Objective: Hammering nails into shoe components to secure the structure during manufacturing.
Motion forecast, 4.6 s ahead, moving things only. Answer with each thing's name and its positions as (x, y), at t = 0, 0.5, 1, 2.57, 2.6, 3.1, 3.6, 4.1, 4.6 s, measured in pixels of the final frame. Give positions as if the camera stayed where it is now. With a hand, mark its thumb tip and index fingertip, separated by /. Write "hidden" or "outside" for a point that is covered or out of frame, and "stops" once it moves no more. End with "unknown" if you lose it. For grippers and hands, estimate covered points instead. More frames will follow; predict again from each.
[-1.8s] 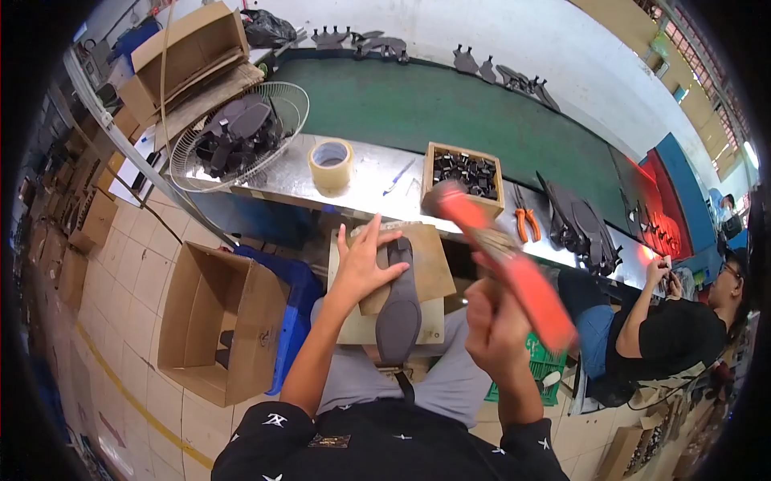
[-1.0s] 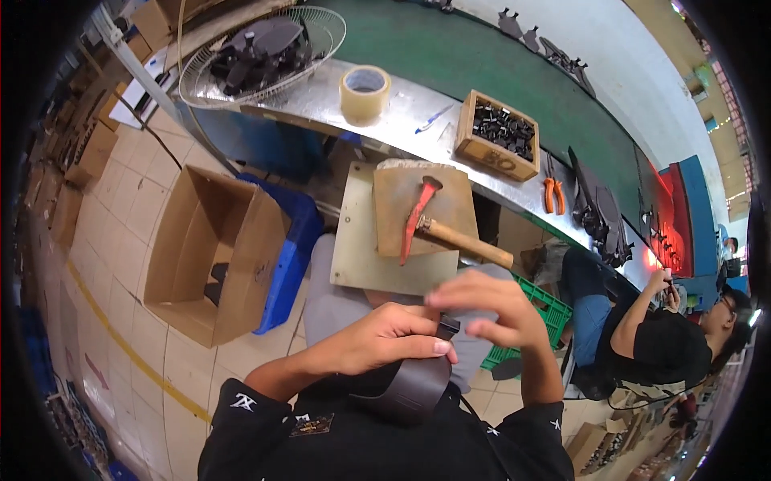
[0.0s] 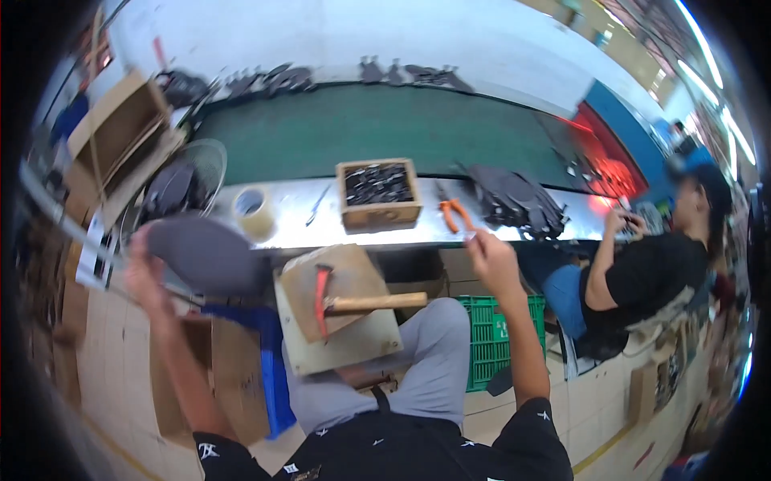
red-headed hammer with wooden handle: (349, 304) (349, 304) (349, 304) (499, 317) (504, 318) (478, 281) (380, 220) (348, 252) (359, 245)
dark high-heel shoe sole: (202, 255) (172, 184) stops
dark high-heel shoe sole: hidden (499, 187) (360, 245) (328, 306) (328, 306) (328, 306) (336, 308) (367, 322) (366, 322)
small black heel tip with nail: hidden hidden hidden hidden hidden (407, 314) (356, 249) (332, 272) (341, 269)
left hand: (135, 239)/(150, 229) (202, 220)/(186, 204) (344, 257)/(340, 231) (344, 195)/(344, 192) (345, 194)/(344, 190) (392, 320)/(371, 258) (348, 258)/(341, 237) (345, 280)/(338, 264) (343, 279)/(338, 264)
right hand: (468, 243)/(472, 227) (497, 192)/(497, 189) (380, 277)/(369, 266) (467, 330)/(460, 329) (469, 328)/(462, 326) (417, 318)/(410, 295) (365, 260)/(366, 251) (353, 273)/(346, 260) (363, 279)/(359, 265)

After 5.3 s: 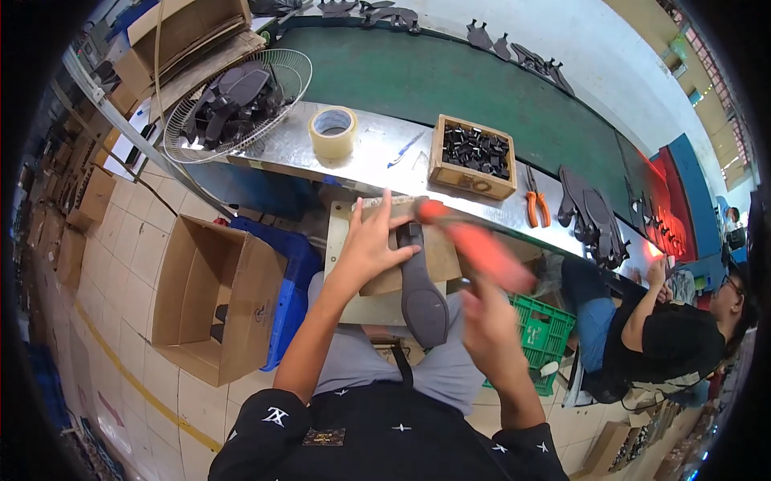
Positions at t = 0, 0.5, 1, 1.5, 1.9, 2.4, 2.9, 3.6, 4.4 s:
red-headed hammer with wooden handle: (475, 262) (481, 245) (413, 267) stops
dark high-heel shoe sole: (420, 292) (422, 297) (417, 420) (402, 476) (394, 475) (409, 438) (413, 439) (410, 436) (234, 94)
small black heel tip with nail: (413, 230) (416, 243) (436, 364) (460, 450) (460, 450) (448, 392) (447, 394) (444, 394) hidden
left hand: (414, 250)/(387, 187) (409, 253)/(415, 235) (434, 384)/(427, 395) (433, 466)/(447, 464) (428, 469)/(431, 462) (441, 415)/(450, 422) (440, 414)/(453, 424) (440, 410)/(447, 425) (198, 115)/(157, 127)
right hand: (462, 295)/(470, 266) (477, 271)/(480, 248) (435, 354)/(423, 320) (460, 465)/(450, 431) (456, 461)/(456, 434) (472, 404)/(427, 390) (466, 387)/(429, 396) (463, 385)/(428, 398) (568, 198)/(573, 200)

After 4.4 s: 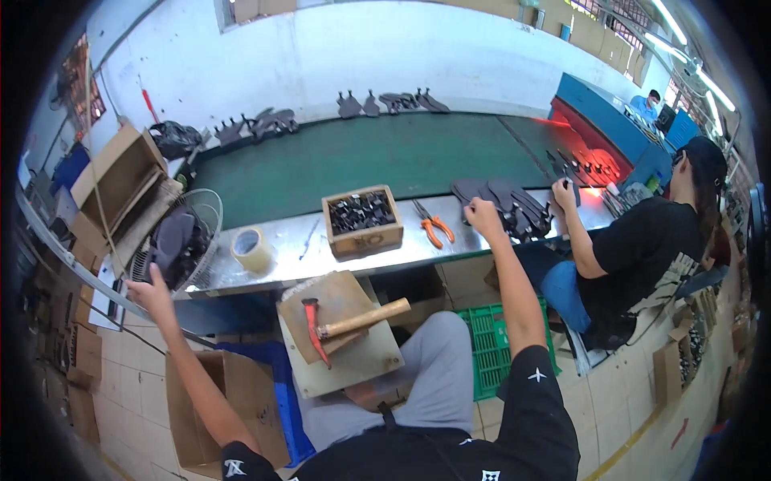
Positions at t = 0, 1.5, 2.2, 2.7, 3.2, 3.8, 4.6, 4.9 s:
red-headed hammer with wooden handle: (342, 326) (487, 342) (485, 298) (421, 296) (385, 286) (341, 272) (328, 310) (327, 297)
dark high-heel shoe sole: (473, 196) (473, 196) (473, 196) (473, 196) (473, 196) (368, 347) (376, 357) (373, 349)
small black heel tip with nail: hidden hidden (372, 233) (369, 324) (353, 329) (331, 290) hidden hidden
left hand: (152, 265)/(124, 280) (330, 225)/(332, 225) (371, 237)/(365, 237) (356, 331)/(356, 319) (332, 333)/(324, 306) (337, 301)/(329, 292) (329, 304)/(322, 291) (330, 305)/(326, 291)
right hand: (464, 206)/(472, 205) (466, 357)/(461, 355) (453, 308)/(451, 294) (373, 336)/(373, 321) (357, 333)/(357, 322) (345, 290)/(337, 279) (345, 300)/(330, 295) (346, 301)/(328, 290)

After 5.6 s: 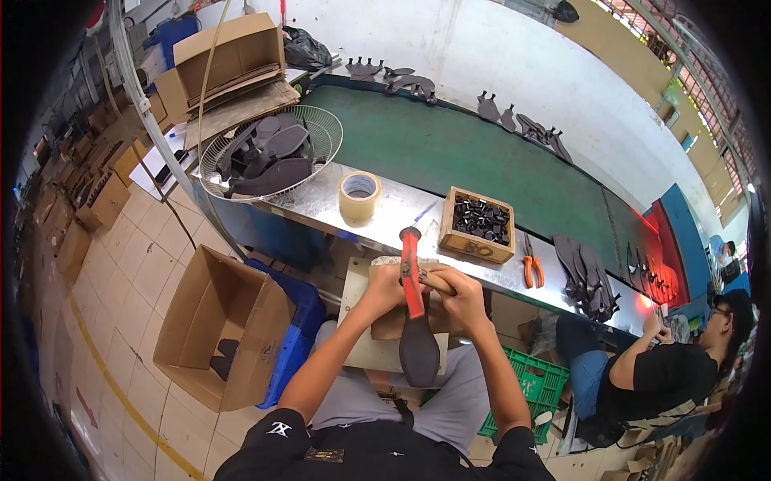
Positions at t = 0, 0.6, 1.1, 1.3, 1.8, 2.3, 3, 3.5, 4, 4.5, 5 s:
red-headed hammer with wooden handle: (422, 278) (466, 281) (445, 296) (448, 293) (451, 294) (481, 285) (423, 316) stops
dark high-heel shoe sole: (418, 339) (418, 338) (417, 340) (418, 340) (420, 337) (418, 340) (412, 465) outside (421, 405) (271, 136) (280, 135)
dark high-heel shoe sole: hidden hidden hidden hidden hidden hidden hidden hidden hidden (604, 272) (431, 265)
small black heel tip with nail: hidden (426, 280) hidden hidden hidden (424, 282) (449, 422) (471, 472) hidden hidden hidden
left hand: (423, 289)/(422, 275) (422, 286)/(425, 274) (420, 284)/(421, 276) (420, 288)/(423, 278) (423, 300)/(405, 240) (417, 288)/(416, 276) (442, 436)/(446, 439) outside (428, 359)/(421, 359) (248, 154)/(230, 142) (479, 295)/(489, 257)
right hand: (440, 286)/(434, 275) (446, 313)/(453, 291) (449, 324)/(452, 299) (449, 321)/(456, 296) (446, 325)/(451, 309) (477, 313)/(482, 294) (455, 428)/(436, 404) (466, 473)/(464, 454) (483, 387)/(484, 359) (605, 281)/(615, 281) (504, 299)/(478, 267)

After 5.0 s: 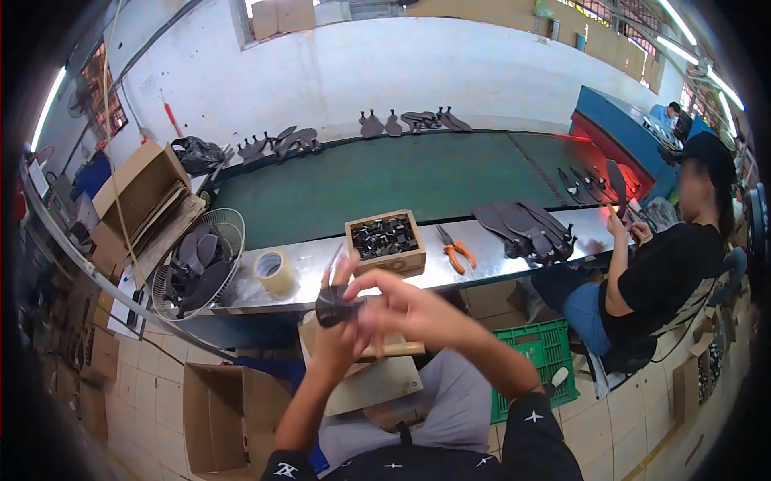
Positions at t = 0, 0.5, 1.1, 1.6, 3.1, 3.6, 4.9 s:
red-headed hammer with wooden handle: (383, 351) (410, 361) (501, 387) (490, 372) (381, 282) (358, 309) (437, 300)
dark high-heel shoe sole: (336, 307) (339, 370) (344, 345) (344, 345) (369, 352) (374, 366) (374, 364)
small black heel tip with nail: hidden hidden hidden (374, 230) (357, 298) hidden (355, 309)
left hand: (380, 315)/(366, 281) (314, 311)/(319, 292) (368, 241)/(365, 235) (377, 231)/(372, 231) (358, 307)/(351, 298) (355, 321)/(351, 307) (365, 333)/(324, 286)
right hand: (362, 319)/(345, 298) (446, 367)/(443, 356) (486, 391)/(484, 390) (473, 380)/(471, 377) (365, 304)/(369, 295) (362, 316)/(356, 306) (397, 339)/(388, 322)

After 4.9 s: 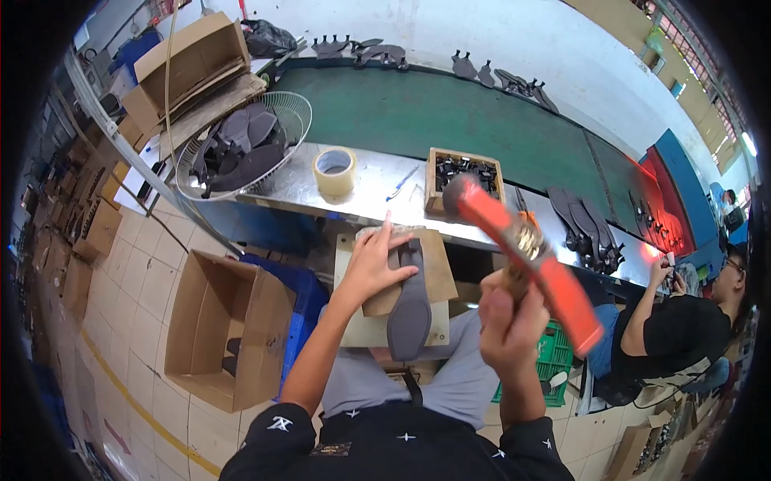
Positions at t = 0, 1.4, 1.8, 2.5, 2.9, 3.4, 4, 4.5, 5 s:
red-headed hammer with wooden handle: (520, 265) (417, 282) (417, 282) (417, 282) (417, 282) (417, 282) (417, 282) (417, 282) (481, 338)
dark high-heel shoe sole: (410, 308) (423, 451) (420, 478) (429, 477) (435, 407) (437, 353) (259, 140) stops
dark high-heel shoe sole: hidden hidden hidden hidden hidden hidden (599, 225) (412, 260) (392, 283)
small black heel tip with nail: (413, 244) (457, 402) (465, 440) (481, 437) hidden hidden hidden hidden hidden
left hand: (415, 272)/(388, 210) (444, 421)/(447, 421) (436, 459)/(446, 456) (452, 456)/(456, 456) (448, 385)/(441, 376) (455, 294)/(453, 282) (193, 148)/(186, 160) (416, 265)/(415, 228) (401, 248)/(392, 216)
right hand: (484, 293)/(481, 272) (458, 413)/(446, 388) (459, 445)/(452, 423) (475, 445)/(467, 427) (454, 380)/(438, 344) (549, 306)/(550, 282) (617, 212)/(613, 220) (455, 251)/(417, 252) (490, 355)/(503, 360)

